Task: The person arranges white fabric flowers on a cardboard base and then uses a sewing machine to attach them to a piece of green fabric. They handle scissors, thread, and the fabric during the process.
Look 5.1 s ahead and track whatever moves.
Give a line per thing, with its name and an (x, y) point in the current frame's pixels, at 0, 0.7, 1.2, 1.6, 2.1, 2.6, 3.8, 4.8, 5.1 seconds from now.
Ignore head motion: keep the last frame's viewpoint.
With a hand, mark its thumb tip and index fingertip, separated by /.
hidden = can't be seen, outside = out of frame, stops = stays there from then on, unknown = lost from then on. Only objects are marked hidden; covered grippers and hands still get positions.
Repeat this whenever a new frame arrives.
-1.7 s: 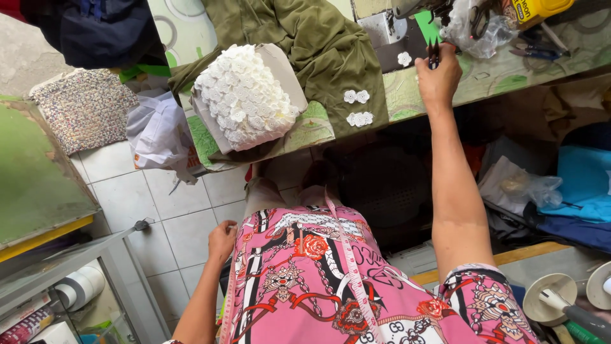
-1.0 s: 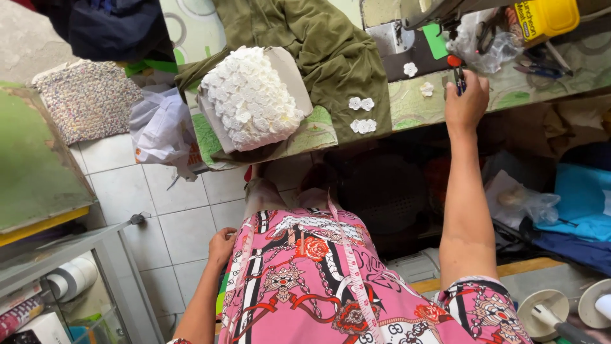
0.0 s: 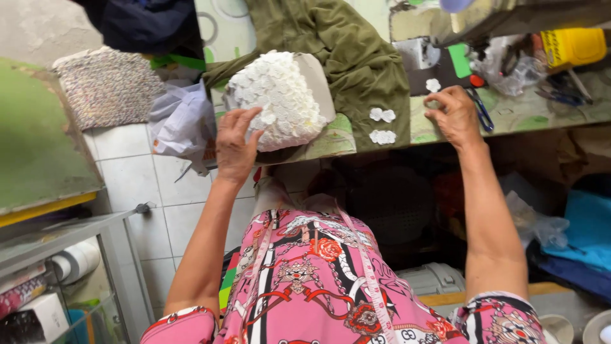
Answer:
left hand: (261, 131)/(258, 107) (268, 123)/(261, 117) (263, 121)/(262, 123) (267, 127)/(268, 129) (266, 140)/(263, 129) (266, 140)/(265, 131) (275, 142)/(271, 133) (255, 123)/(250, 121) (265, 117)/(259, 118)
right hand: (424, 111)/(426, 98) (440, 110)/(443, 107) (323, 127)/(321, 121) (282, 114)/(282, 109) (264, 119)/(264, 114) (270, 120)/(267, 117) (281, 122)/(279, 122) (281, 113)/(281, 107) (283, 112)/(282, 106)

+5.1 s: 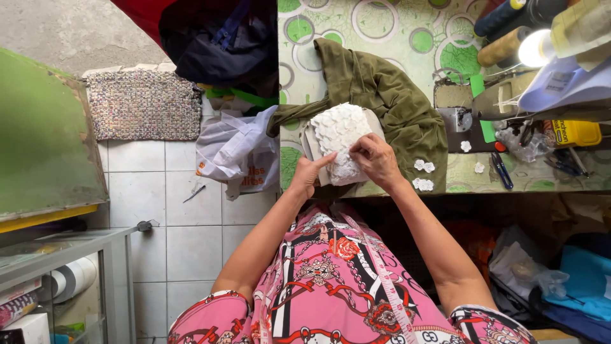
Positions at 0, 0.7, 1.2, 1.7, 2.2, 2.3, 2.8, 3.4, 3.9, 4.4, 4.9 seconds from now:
white flower lace wound on cardboard: (342, 143) (338, 172) (327, 195) (310, 199) (266, 219) (244, 230) (158, 306) outside outside outside outside
left hand: (325, 155)/(314, 155) (339, 185)/(326, 180) (330, 212)/(318, 210) (306, 221)/(299, 222) (248, 294)/(240, 294) (218, 315)/(204, 320) outside outside outside outside outside
right hand: (350, 154)/(351, 149) (354, 183)/(348, 182) (347, 210)/(339, 213) (336, 186)/(328, 185) (292, 195)/(285, 194) (274, 203)/(269, 200) (177, 275)/(173, 268) outside/(11, 335) outside outside outside

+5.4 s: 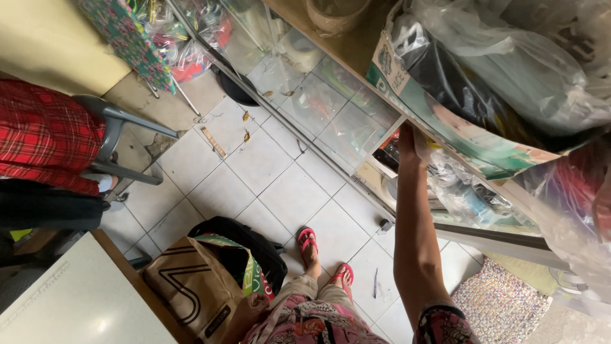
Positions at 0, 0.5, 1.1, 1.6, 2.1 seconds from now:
left hand: (270, 299)/(270, 302) (270, 280)/(269, 287) (263, 219)/(264, 214) (199, 31)/(193, 36) outside
right hand: (410, 125)/(421, 128) (409, 123)/(412, 118) (410, 140)/(405, 134) (370, 163)/(387, 142) (355, 160)/(382, 158)

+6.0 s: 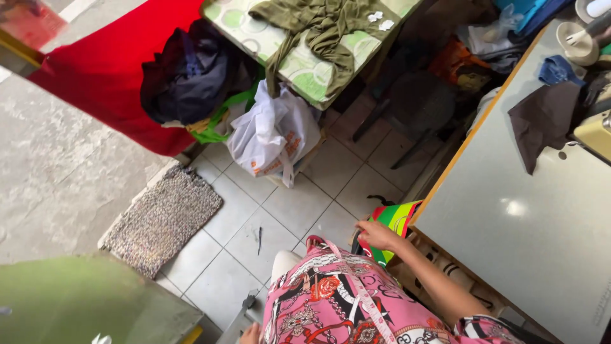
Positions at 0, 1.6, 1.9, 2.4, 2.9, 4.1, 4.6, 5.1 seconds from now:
left hand: (257, 316)/(260, 321) (322, 137)/(325, 138) (321, 125)/(325, 138) unknown
right hand: (360, 237)/(353, 227) (405, 131)/(401, 150) (408, 101)/(409, 104) (401, 71)/(394, 74) (410, 63)/(404, 67) (428, 1)/outside outside outside

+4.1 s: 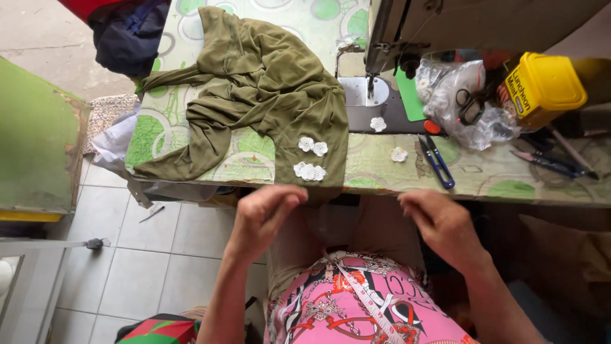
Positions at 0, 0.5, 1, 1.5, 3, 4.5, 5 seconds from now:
small white fabric flower: (378, 124) (378, 124) (378, 124) (378, 124) (374, 126) (486, 150) (483, 145)
left hand: (299, 201)/(307, 194) (331, 168)/(312, 130) (329, 172)/(306, 129) (337, 178)/(308, 129) (370, 120)/(370, 108) (315, 119)/(318, 116) (298, 172)/(300, 164)
right hand: (403, 204)/(396, 197) (410, 160)/(404, 152) (408, 153)/(403, 152) (405, 154)/(401, 154) (463, 139)/(457, 134) (486, 140)/(487, 139) (486, 136)/(484, 136)

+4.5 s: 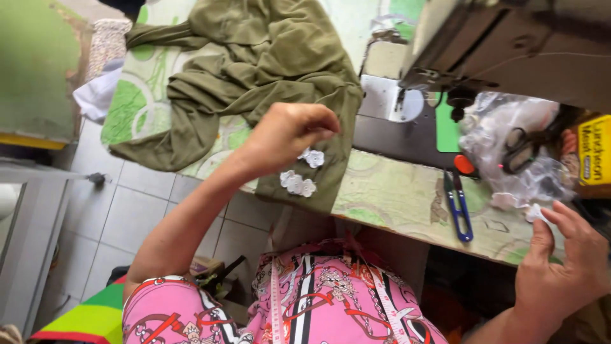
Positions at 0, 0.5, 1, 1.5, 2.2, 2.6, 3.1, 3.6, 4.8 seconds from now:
small white fabric flower: (536, 213) (534, 208) (541, 214) (548, 213) hidden hidden hidden hidden hidden
clear plastic bag of trimmings: (516, 148) (516, 148) (516, 148) (516, 148) (528, 143) (520, 148) (522, 151) (534, 149) (504, 137)
left hand: (334, 137)/(339, 134) (302, 192)/(306, 184) (376, 183)/(372, 182) (492, 200)/(503, 190) (521, 191)/(523, 196) (499, 173)/(508, 176) (505, 179)/(508, 186) (514, 195)/(526, 194) (462, 177)/(455, 178)
right hand: (543, 209)/(544, 210) (545, 209)/(542, 209) (538, 216)/(543, 208) (544, 212)/(559, 206) (587, 211)/(571, 206) (542, 192)/(547, 186) (562, 203)/(577, 202) (581, 219)/(591, 210) (545, 151)/(548, 150)

